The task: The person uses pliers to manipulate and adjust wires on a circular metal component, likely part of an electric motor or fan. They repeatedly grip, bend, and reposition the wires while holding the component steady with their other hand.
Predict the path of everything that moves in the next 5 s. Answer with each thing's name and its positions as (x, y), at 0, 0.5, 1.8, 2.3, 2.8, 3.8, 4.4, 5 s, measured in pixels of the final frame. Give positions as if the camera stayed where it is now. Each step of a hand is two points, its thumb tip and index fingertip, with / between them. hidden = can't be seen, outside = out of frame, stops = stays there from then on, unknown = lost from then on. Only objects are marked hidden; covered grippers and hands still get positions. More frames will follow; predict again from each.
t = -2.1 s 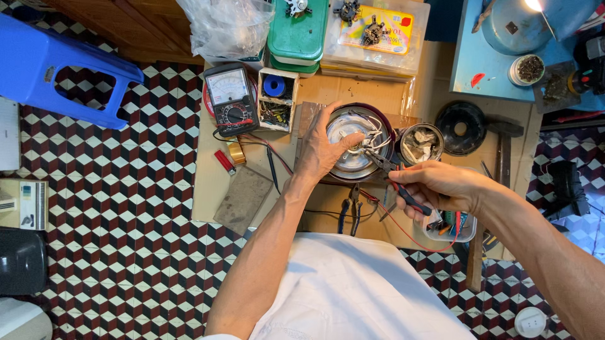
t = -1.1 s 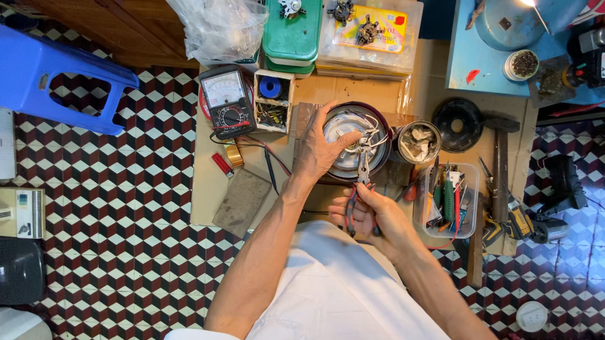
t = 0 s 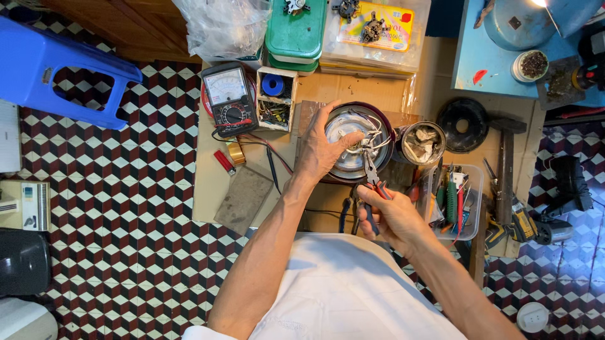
red and black needle-nose pliers: (373, 184) (360, 187) (397, 171) (378, 180) (357, 183) (391, 177) (396, 180) (394, 182)
right hand: (362, 188)/(366, 199) (353, 186)/(341, 193) (394, 174)/(403, 189) (372, 180)/(379, 201) (353, 177)/(344, 191) (383, 171)/(384, 190) (399, 180)/(399, 205) (392, 182)/(390, 203)

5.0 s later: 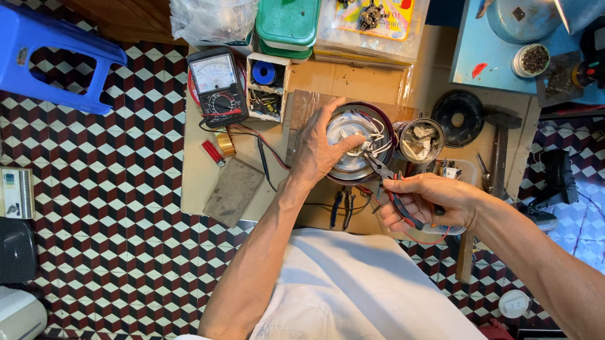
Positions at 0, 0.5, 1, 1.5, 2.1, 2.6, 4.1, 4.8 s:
red and black needle-nose pliers: (390, 178) (392, 182) (375, 184) (359, 183) (362, 201) (422, 229) (429, 190) (403, 177)
round maroon and metal appliance body with wires: (356, 142) (360, 142) (356, 139) (358, 137) (360, 140) (350, 142) (365, 129) (366, 133)
left hand: (364, 139)/(342, 99) (364, 141)/(345, 99) (362, 137)/(340, 98) (363, 133)/(340, 96) (339, 121)/(318, 89) (318, 119)/(327, 101) (385, 161)/(379, 148) (348, 148)/(324, 125)
right hand: (388, 178)/(385, 199) (381, 194)/(393, 208) (362, 189)/(370, 203) (344, 180)/(347, 193) (358, 204)/(343, 212) (413, 232)/(396, 228) (422, 199)/(410, 202) (395, 185)/(390, 200)

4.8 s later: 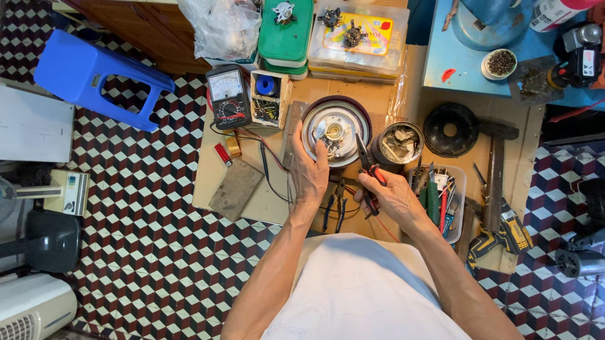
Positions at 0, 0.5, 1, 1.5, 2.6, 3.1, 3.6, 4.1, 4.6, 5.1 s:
red and black needle-nose pliers: (369, 168) (357, 179) (348, 169) (352, 167) (352, 167) (320, 170) (352, 167) (319, 172) (354, 167) (316, 172)
left hand: (320, 142)/(299, 123) (329, 122)/(300, 94) (322, 126)/(303, 106) (320, 127)/(303, 108) (319, 127)/(302, 110) stops
right hand: (361, 175)/(360, 191) (354, 185)/(351, 199) (352, 175)/(348, 191) (355, 169)/(357, 188) (355, 169)/(358, 188) (326, 169)/(317, 180) (355, 170)/(355, 188) (323, 168)/(313, 178) (358, 168)/(362, 186) (320, 169)/(310, 178)

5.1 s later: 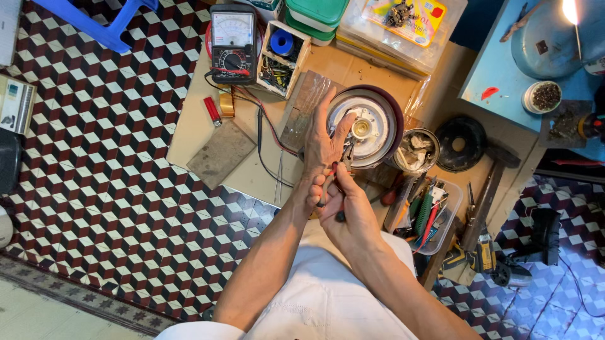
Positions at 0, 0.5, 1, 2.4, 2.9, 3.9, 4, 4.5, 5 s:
red and black needle-nose pliers: (338, 168) (374, 171) (376, 172) (371, 170) (372, 173) (373, 168) (373, 167) (351, 172) (373, 168)
right hand: (344, 166)/(331, 173) (380, 174)/(376, 193) (378, 174)/(372, 196) (374, 173)/(368, 195) (374, 178)/(365, 199) (376, 170)/(372, 191) (375, 168)/(372, 191) (354, 173)/(336, 182) (379, 171)/(373, 192)

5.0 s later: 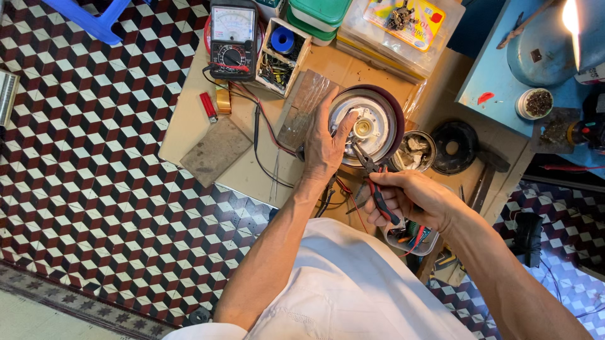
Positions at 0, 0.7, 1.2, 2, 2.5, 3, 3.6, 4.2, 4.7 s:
red and black needle-nose pliers: (372, 170) (350, 170) (363, 172) (381, 169) (345, 172) (368, 174) stops
right hand: (378, 174)/(372, 195) (351, 166)/(340, 183) (362, 170)/(352, 192) (372, 181)/(385, 194) (335, 170)/(333, 187) (371, 175)/(361, 197) (364, 170)/(360, 194) (368, 173)/(358, 195) (365, 174)/(364, 196)

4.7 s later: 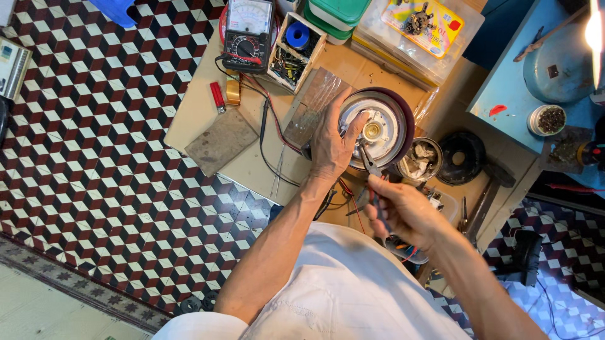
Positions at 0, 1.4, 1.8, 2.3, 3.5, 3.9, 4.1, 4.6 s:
red and black needle-nose pliers: (374, 174) (356, 173) (379, 172) (386, 173) (352, 170) (353, 169) (353, 167) (354, 163)
left hand: (365, 116)/(347, 88) (365, 116)/(348, 88) (366, 117)/(348, 88) (366, 117)/(348, 88) (362, 115)/(340, 91) (341, 110)/(334, 92) (336, 112)/(333, 93) (332, 113)/(327, 95)
right hand: (375, 176)/(372, 198) (357, 170)/(341, 183) (381, 175)/(376, 196) (381, 177)/(387, 196) (353, 165)/(342, 181) (355, 164)/(343, 181) (355, 164)/(344, 180) (355, 160)/(343, 175)

